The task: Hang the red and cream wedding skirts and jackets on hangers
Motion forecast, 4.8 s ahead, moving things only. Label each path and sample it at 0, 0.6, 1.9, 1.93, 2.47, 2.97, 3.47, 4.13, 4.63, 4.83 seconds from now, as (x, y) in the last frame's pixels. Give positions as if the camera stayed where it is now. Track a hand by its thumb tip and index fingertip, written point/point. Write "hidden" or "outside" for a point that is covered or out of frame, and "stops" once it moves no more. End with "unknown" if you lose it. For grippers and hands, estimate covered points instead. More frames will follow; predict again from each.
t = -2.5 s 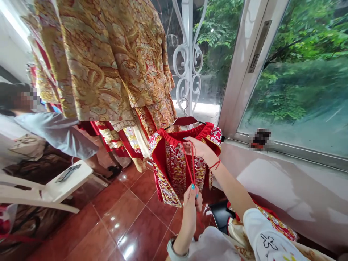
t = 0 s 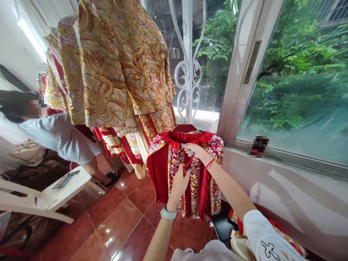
red embroidered pleated skirt: (186, 174) (190, 173) (188, 172) (188, 172) (192, 169) (185, 165) (182, 166) (185, 160) (183, 165) (184, 166)
left hand: (191, 171)/(189, 165) (184, 159)/(187, 160) (192, 149)/(196, 150) (193, 149)/(197, 149) (167, 134)/(167, 131) (116, 161)/(115, 156) (138, 166)/(136, 161) (163, 140)/(161, 143) (191, 149)/(189, 149) (186, 150)/(184, 156)
right hand: (178, 147)/(184, 149) (182, 149)/(186, 152) (192, 145)/(195, 149) (191, 145)/(195, 149) (194, 148)/(196, 154) (195, 148)/(195, 152) (198, 149)/(195, 152) (194, 132)/(198, 139) (195, 142)/(199, 148) (195, 147)/(199, 154)

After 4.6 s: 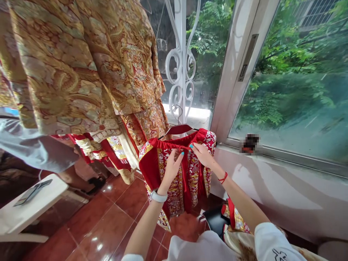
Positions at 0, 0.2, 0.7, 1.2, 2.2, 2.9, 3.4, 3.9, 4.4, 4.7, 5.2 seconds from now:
red embroidered pleated skirt: (178, 174) (179, 175) (176, 175) (179, 172) (178, 167) (177, 170) (182, 166) (182, 172) (183, 181) (181, 184) (179, 178)
left hand: (186, 155)/(183, 155) (181, 156)/(179, 163) (158, 158)/(155, 165) (155, 137)/(151, 137) (159, 163)/(162, 163) (165, 157)/(167, 156) (175, 145)/(175, 145) (176, 146)/(174, 154) (164, 152)/(160, 157) (172, 158)/(167, 163) (177, 152)/(179, 143)
right hand: (190, 146)/(194, 153) (190, 152)/(195, 159) (196, 145)/(194, 147) (196, 134)/(198, 131) (196, 143)/(195, 146) (194, 137)/(190, 137) (195, 137)/(192, 139) (196, 144)/(192, 142) (201, 145)/(195, 141) (199, 157)/(192, 157) (186, 137)/(184, 140)

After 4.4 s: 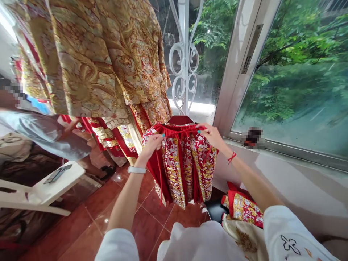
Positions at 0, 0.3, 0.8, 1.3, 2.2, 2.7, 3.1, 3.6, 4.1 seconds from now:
left hand: (167, 137)/(163, 142) (173, 145)/(169, 148) (178, 137)/(180, 131) (180, 136)/(183, 133) (170, 137)/(169, 139) (154, 130)/(156, 127) (155, 131)/(156, 129) (155, 132)/(157, 131) (157, 134)/(157, 131)
right hand: (200, 133)/(195, 129) (198, 144)/(192, 144) (187, 125)/(185, 128) (179, 135)/(177, 138) (194, 133)/(193, 135) (206, 130)/(207, 123) (207, 130)/(208, 125) (210, 126)/(209, 127) (210, 123)/(207, 124)

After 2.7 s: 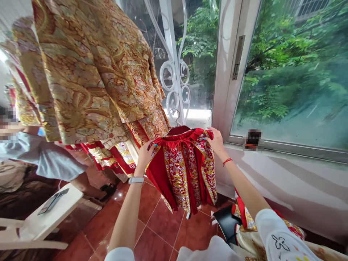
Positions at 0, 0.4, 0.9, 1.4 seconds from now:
right hand: (206, 138)/(206, 131) (207, 138)/(208, 133) (209, 134)/(208, 135) (210, 131)/(207, 131)

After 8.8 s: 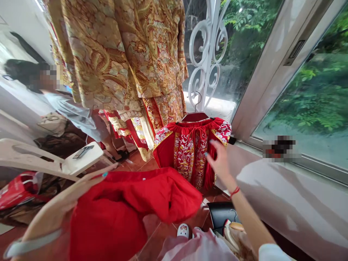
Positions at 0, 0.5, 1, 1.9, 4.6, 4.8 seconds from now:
red embroidered pleated skirt: (191, 151) (187, 157) (192, 162) (194, 156) hidden hidden
red embroidered jacket: hidden hidden hidden (151, 149) (162, 171) (168, 168)
right hand: (206, 155)/(207, 143) (217, 134)/(212, 130) (217, 139)/(211, 132) (214, 136)/(209, 132) unknown

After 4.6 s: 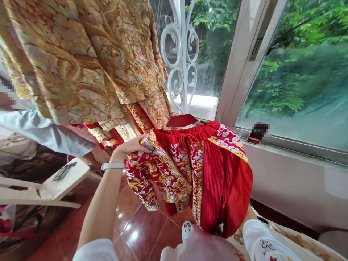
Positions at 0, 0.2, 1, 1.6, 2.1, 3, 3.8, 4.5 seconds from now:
red embroidered jacket: (155, 174) (160, 170) (164, 164) (164, 164) (172, 165) (176, 167) (179, 161) (174, 164)
left hand: (151, 151)/(155, 140) (150, 153)/(156, 143) (154, 144)/(161, 133) (154, 142)/(153, 128) (158, 142)/(152, 133) (160, 145)/(153, 135) (162, 144)/(154, 135) (157, 131)/(158, 123)

